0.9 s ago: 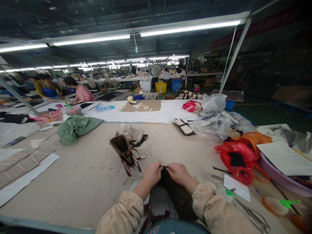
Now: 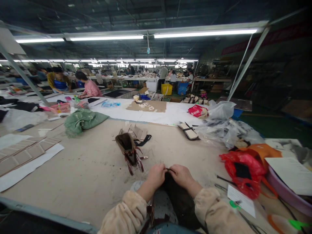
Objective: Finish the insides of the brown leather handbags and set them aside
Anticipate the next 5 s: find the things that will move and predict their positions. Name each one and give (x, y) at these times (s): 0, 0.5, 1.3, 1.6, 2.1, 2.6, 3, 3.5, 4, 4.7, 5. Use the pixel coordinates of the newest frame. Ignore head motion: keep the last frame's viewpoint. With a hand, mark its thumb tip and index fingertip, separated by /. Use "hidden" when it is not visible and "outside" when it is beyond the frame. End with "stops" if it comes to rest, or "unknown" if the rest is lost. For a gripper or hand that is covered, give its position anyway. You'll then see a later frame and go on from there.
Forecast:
brown leather handbag with olive lining: (175, 200) (173, 201) (173, 199) (173, 199) (169, 197) (167, 196) (166, 196) (166, 197) (166, 197) (169, 189) (171, 191)
left hand: (165, 170)/(165, 172) (165, 172)/(166, 167) (166, 170)/(167, 169) (165, 169)/(167, 169) (164, 170)/(165, 169) (162, 170)/(164, 169) (161, 168)/(163, 169) (159, 170)/(160, 170) (159, 171)/(161, 168) (161, 161)/(163, 158) (162, 163)/(163, 161)
right hand: (170, 170)/(171, 173) (170, 170)/(171, 173) (171, 171)/(171, 173) (170, 171)/(171, 173) (168, 170)/(168, 172) (169, 169)/(169, 171) (168, 169)/(169, 171) (167, 170)/(169, 172) (167, 169)/(168, 171) (171, 161)/(171, 162) (171, 165)/(169, 162)

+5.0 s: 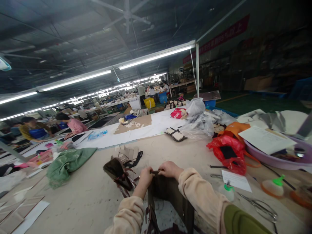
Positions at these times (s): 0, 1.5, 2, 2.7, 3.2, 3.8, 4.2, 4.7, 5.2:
brown leather handbag with olive lining: (167, 200) (160, 214) (160, 208) (161, 206) (162, 208) (163, 207) (162, 207) (153, 189) (156, 195)
left hand: (153, 175)/(153, 173) (147, 187)/(149, 184) (146, 186)/(149, 182) (148, 183)/(151, 183) (148, 183)/(151, 180) (149, 183)/(152, 180) (149, 183)/(152, 182) (150, 181)/(153, 183) unknown
right hand: (160, 173)/(159, 171) (153, 186)/(153, 185) (149, 184)/(151, 187) (148, 183)/(149, 185) (152, 183)/(152, 185) (152, 183)/(153, 184) (151, 182)/(154, 185) (152, 182)/(155, 185) (171, 200)/(167, 173)

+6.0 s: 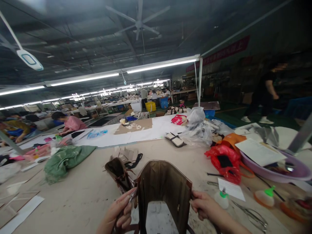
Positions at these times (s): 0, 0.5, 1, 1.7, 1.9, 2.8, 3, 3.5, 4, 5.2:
brown leather handbag with olive lining: (163, 196) (167, 193) (168, 209) (168, 202) (168, 200) (166, 203) stops
right hand: (193, 206)/(188, 204) (196, 207)/(188, 202) (203, 232)/(188, 212) (169, 177)/(165, 172) (167, 177)/(162, 172) (161, 176)/(160, 177) stops

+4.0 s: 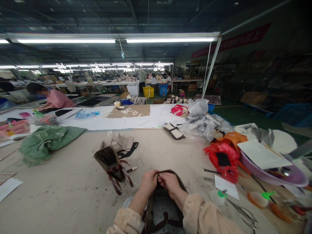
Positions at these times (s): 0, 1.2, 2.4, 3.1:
brown leather handbag with olive lining: (164, 204) (164, 204) (169, 200) (160, 186)

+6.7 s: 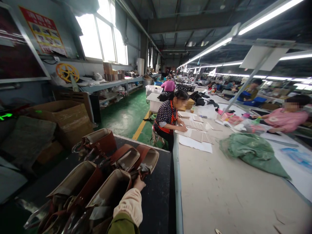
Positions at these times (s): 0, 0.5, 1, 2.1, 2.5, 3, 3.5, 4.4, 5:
brown leather handbag with olive lining: (145, 161) (144, 154) outside hidden hidden hidden hidden hidden hidden
left hand: (146, 186)/(143, 176) (151, 156)/(150, 159) unknown

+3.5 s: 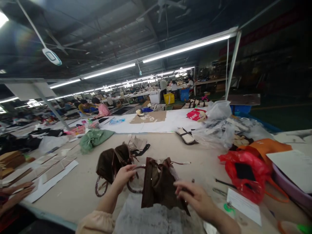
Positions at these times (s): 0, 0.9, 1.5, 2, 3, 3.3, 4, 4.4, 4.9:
brown leather handbag with olive lining: (161, 185) (156, 194) (157, 193) (154, 193) (156, 191) stops
left hand: (137, 173)/(138, 168) (135, 195)/(135, 194) (136, 202)/(142, 183) (139, 193)/(144, 188) (143, 185)/(144, 183) stops

